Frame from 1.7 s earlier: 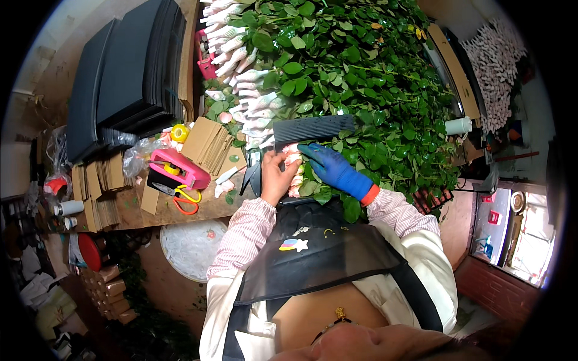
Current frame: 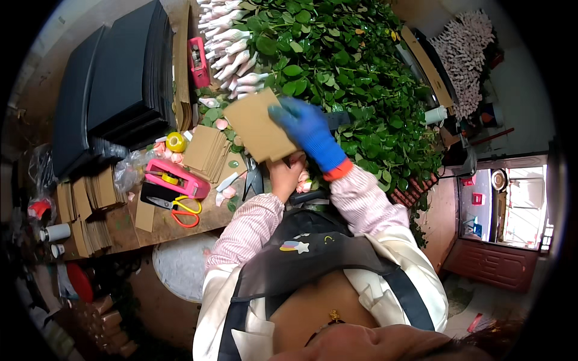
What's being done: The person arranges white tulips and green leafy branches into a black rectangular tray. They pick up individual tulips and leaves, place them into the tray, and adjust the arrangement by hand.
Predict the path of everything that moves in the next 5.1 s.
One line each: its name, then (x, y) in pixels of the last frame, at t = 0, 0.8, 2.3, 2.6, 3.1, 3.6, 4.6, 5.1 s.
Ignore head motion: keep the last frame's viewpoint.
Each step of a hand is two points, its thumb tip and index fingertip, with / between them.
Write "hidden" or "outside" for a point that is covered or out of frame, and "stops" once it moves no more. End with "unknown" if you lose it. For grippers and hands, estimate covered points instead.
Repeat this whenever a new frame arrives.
black corrugated wrapping sheet: (336, 121) (336, 121) (336, 166) (336, 167) (327, 164) stops
brown cardboard piece: (262, 126) (319, 166) (317, 147) (316, 147) hidden hidden hidden hidden
black plier stapler: (253, 178) (253, 178) (253, 178) (253, 178) (253, 178) (253, 178) (292, 176) (279, 201)
left hand: (303, 158)/(289, 151) (324, 181)/(322, 148) (316, 188)/(326, 174) (320, 182)/(326, 171) (306, 186)/(296, 181) (302, 184)/(303, 191) (279, 197)/(279, 178) (266, 199)/(265, 191)
right hand: (275, 110)/(282, 102) (325, 156)/(327, 161) (331, 151)/(334, 143) (331, 136)/(328, 123) (333, 170)/(323, 155) (337, 173)/(325, 155) (331, 175)/(321, 157) (337, 174)/(325, 157)

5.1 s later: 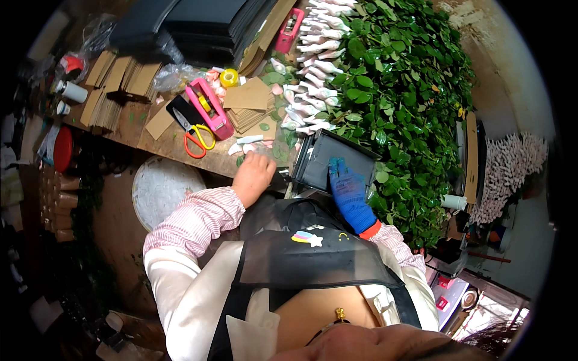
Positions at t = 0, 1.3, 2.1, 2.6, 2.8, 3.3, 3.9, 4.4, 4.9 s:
black plier stapler: (278, 180) (287, 137) (381, 181) (354, 199) (356, 200) (370, 197) (278, 144) (266, 152) (266, 152)
left hand: (267, 173)/(269, 166) (273, 138)/(282, 121) (338, 190)/(361, 157) (336, 189)/(353, 165) (337, 189)/(354, 166) (341, 195)/(353, 165) (273, 156)/(277, 132) (211, 115)/(216, 125) (225, 132)/(223, 141)
right hand: (340, 180)/(336, 160) (336, 185)/(338, 164) (368, 188)/(375, 181) (358, 219)/(369, 208) (356, 219)/(369, 202) (366, 212)/(377, 202) (369, 196)/(380, 187) (321, 184)/(324, 162) (345, 189)/(350, 170)

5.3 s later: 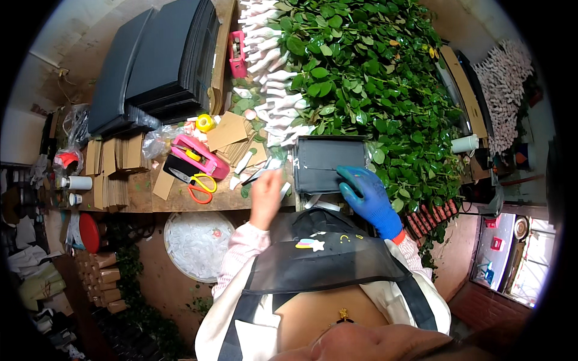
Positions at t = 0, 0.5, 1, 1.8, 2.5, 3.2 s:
left hand: (277, 171)/(279, 180) (309, 176)/(293, 187) (206, 165)/(210, 170) (226, 175)/(230, 179) (360, 137)/(363, 122) (341, 146)/(343, 131)
right hand: (343, 187)/(341, 169) (321, 164)/(314, 155) (273, 188)/(269, 184) (262, 204)/(265, 200) (375, 188)/(364, 189) (350, 207)/(350, 203)

